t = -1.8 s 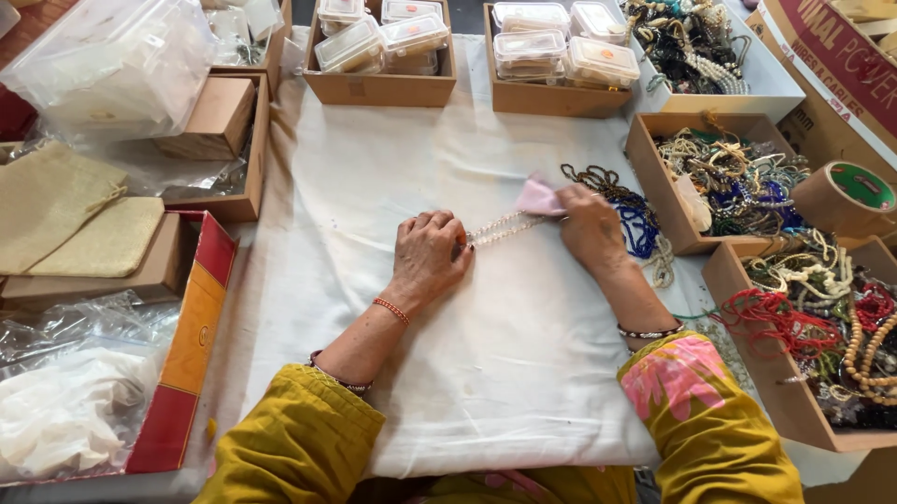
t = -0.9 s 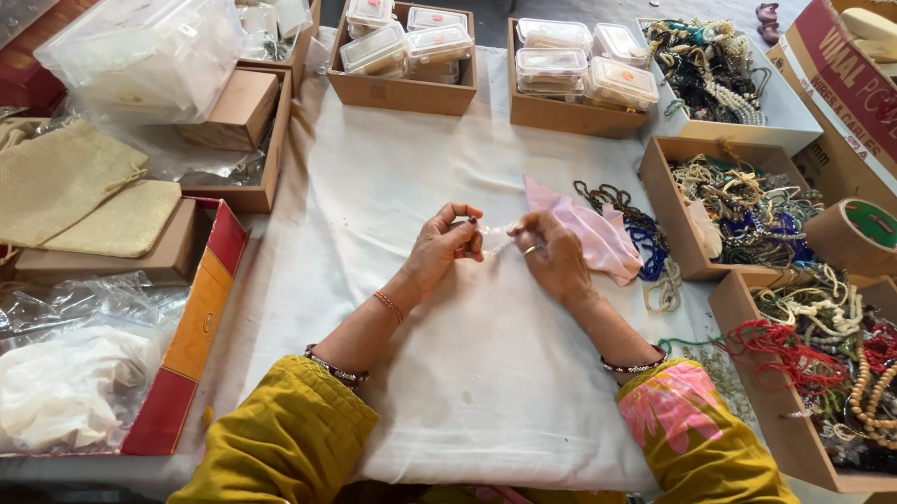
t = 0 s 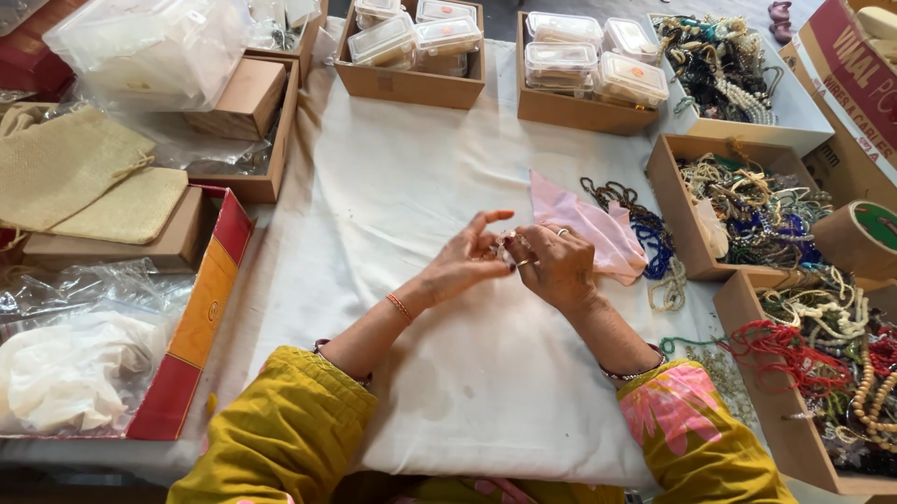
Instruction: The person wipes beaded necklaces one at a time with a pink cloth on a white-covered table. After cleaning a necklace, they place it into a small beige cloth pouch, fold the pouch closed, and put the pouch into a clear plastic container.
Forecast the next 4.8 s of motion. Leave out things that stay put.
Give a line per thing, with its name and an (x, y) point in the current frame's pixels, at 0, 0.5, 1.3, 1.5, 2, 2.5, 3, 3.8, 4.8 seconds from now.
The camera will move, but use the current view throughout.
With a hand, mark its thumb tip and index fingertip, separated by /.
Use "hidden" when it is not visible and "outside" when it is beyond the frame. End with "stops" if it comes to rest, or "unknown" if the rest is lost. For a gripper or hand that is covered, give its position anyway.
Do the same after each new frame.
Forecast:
clear crystal bead necklace: (499, 246) (481, 225) (493, 243) (484, 223) (480, 223) (491, 245) (491, 244) (493, 258) (473, 248)
left hand: (507, 258)/(513, 213) (462, 205)/(458, 166) (496, 256)/(499, 216) (484, 236)/(485, 193) (482, 245)/(480, 183) (503, 259)/(508, 216) (496, 256)/(497, 212) (483, 266)/(504, 229) (473, 251)/(475, 233)
right hand: (514, 239)/(522, 233) (519, 237)/(526, 234) (518, 241)/(517, 232) (510, 247)/(515, 235) (502, 254)/(498, 242) (507, 244)/(506, 233) (501, 257)/(493, 219) (519, 243)/(509, 225) (490, 272)/(482, 252)

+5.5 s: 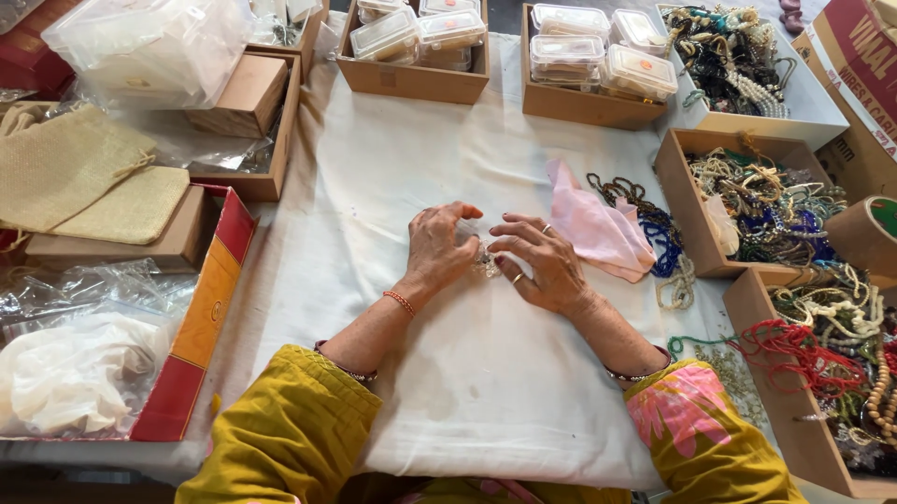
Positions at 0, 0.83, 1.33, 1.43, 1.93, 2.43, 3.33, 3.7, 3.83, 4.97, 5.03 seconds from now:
clear crystal bead necklace: (485, 260) (495, 227) (499, 233) (504, 237) stops
beige drawstring pouch: (67, 165) (67, 165) (67, 165) (67, 165) (67, 165) (67, 165) (67, 165) (67, 165) (66, 165) (437, 183) (439, 183)
left hand: (474, 241)/(478, 218) (475, 234)/(475, 212) (483, 250)/(485, 218) (482, 250)/(485, 208) (485, 249)/(484, 215) (223, 124)/(131, 103) (210, 125)/(128, 98) (216, 120)/(161, 99) (200, 117)/(147, 99) (463, 220)/(452, 203) (459, 217)/(451, 209)
right hand: (497, 264)/(492, 251) (520, 226)/(519, 215) (510, 249)/(518, 204) (501, 267)/(505, 214) (508, 259)/(518, 210) (512, 256)/(515, 217) (512, 258)/(514, 218) (511, 258)/(514, 220) (511, 256)/(514, 219) (503, 263)/(498, 222) (504, 263)/(497, 222)

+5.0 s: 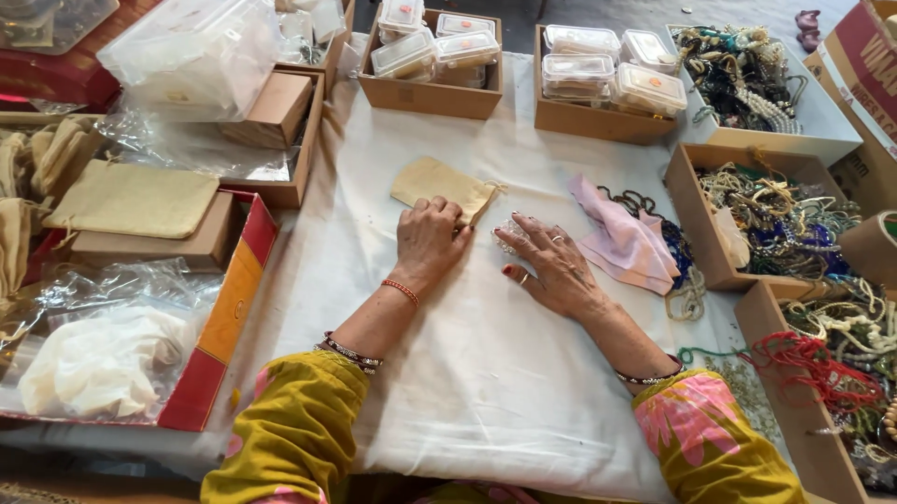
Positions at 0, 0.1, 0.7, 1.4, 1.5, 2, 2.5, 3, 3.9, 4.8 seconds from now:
clear crystal bead necklace: (509, 238) (509, 238) (505, 243) (513, 240) (512, 240) (505, 243) (491, 251) (494, 248) hidden hidden
beige drawstring pouch: (442, 190) (443, 190) (449, 204) (450, 210) (450, 210) (471, 235) (464, 230) (467, 226) stops
left hand: (467, 227)/(457, 211) (463, 224)/(456, 216) (478, 237)/(471, 232) (478, 236)/(481, 235) (474, 239)/(480, 227) (501, 273)/(503, 260) (503, 264)/(507, 236) (501, 260)/(509, 225) (490, 253)/(518, 220) (499, 262)/(513, 254)
right hand: (506, 269)/(500, 229) (506, 269)/(500, 229) (509, 263)/(507, 240) (515, 252)/(515, 236) (518, 249)/(518, 235) (519, 246)/(521, 236) (517, 266)/(502, 252) (506, 256)/(509, 237) (520, 261)/(514, 237) (522, 259)/(521, 234)

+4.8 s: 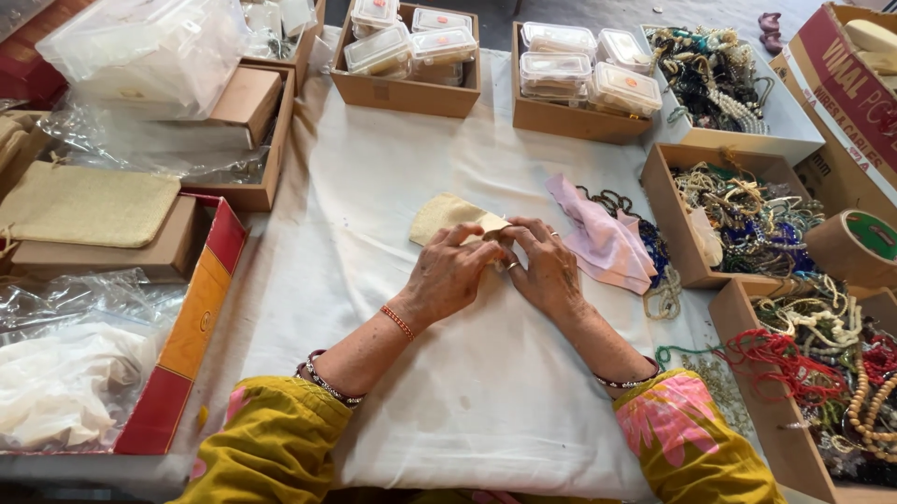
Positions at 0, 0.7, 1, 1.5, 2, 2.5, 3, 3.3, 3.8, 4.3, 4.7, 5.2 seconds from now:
beige drawstring pouch: (454, 223) (453, 220) (449, 217) (443, 232) (454, 242) (473, 244) (496, 232) (495, 239) (500, 244) (502, 263) (503, 261) (478, 249)
left hand: (484, 262)/(499, 253) (483, 259)/(493, 242) (475, 259)/(495, 228) (490, 266)/(515, 243) (483, 269)/(485, 235) (451, 206)/(471, 222) (476, 223)/(485, 213) (475, 235)/(465, 214) (485, 249)/(489, 231) (468, 259)/(488, 241) (477, 264)/(498, 238) (443, 245)/(464, 239)
right hand: (507, 258)/(505, 233) (504, 254)/(503, 232) (500, 261)/(498, 242) (496, 272)/(493, 233) (504, 246)/(507, 222) (503, 248)/(509, 242) (526, 231)/(515, 223) (515, 236)/(506, 229) (519, 248)/(509, 226) (516, 246)/(516, 240) (518, 251)/(515, 240) (519, 265)/(499, 235)

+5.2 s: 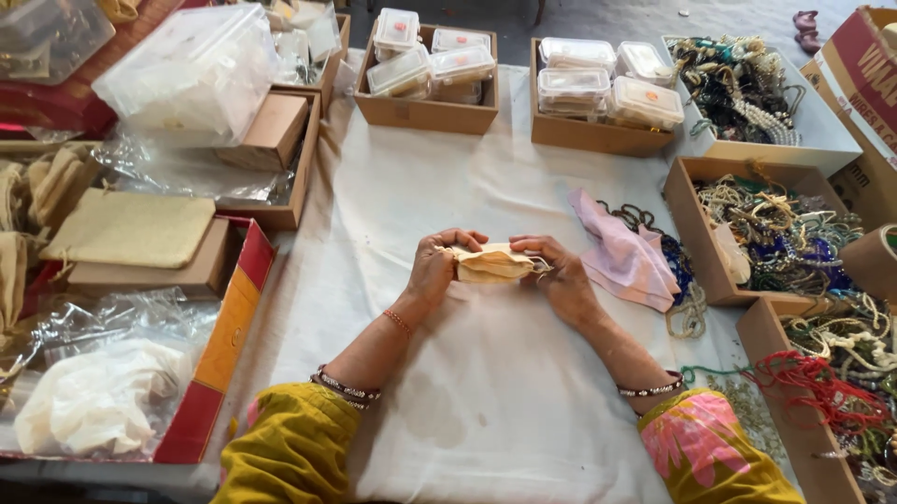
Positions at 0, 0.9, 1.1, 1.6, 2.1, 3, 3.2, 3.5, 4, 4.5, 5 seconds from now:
beige drawstring pouch: (492, 263) (502, 267) (502, 274) (502, 274) (505, 275) (507, 274) (504, 270) (498, 267) stops
left hand: (457, 258)/(478, 253) (487, 252)/(486, 244) (487, 253)/(486, 246) (473, 250)/(477, 236) (467, 249)/(475, 231) (473, 263)/(490, 250) (476, 259)/(485, 246) (487, 253)/(482, 235) (444, 263)/(450, 211) outside outside
right hand: (533, 279)/(513, 249) (528, 262)/(528, 249) (526, 264)/(529, 244) (532, 267)/(533, 248) (543, 266)/(540, 256) (534, 274)/(525, 253) (517, 279)/(513, 244) (506, 294)/(497, 252) stops

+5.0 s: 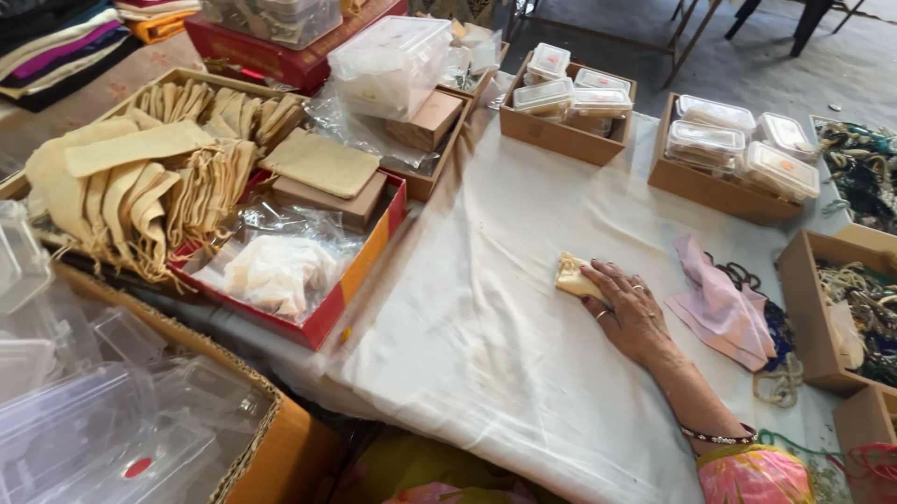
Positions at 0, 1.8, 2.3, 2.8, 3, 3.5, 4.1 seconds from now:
beige drawstring pouch: (576, 276) (573, 278) (646, 274) (654, 256) (649, 256) (648, 266) (655, 267)
small clear plastic container: hidden (258, 199) (601, 271) (587, 271) (606, 271) (589, 260) (587, 260)
left hand: (80, 206)/(94, 155) (302, 269)/(314, 217) (591, 250)/(607, 239) (586, 270)/(588, 247) (601, 303)/(609, 256) (578, 254)/(579, 235) (574, 256)/(575, 240)
right hand: (586, 302)/(585, 267) (582, 302)/(583, 269) (644, 287)/(648, 261) (619, 284)/(630, 254) (634, 284)/(645, 253) (645, 288)/(660, 259) (661, 275)/(665, 259)

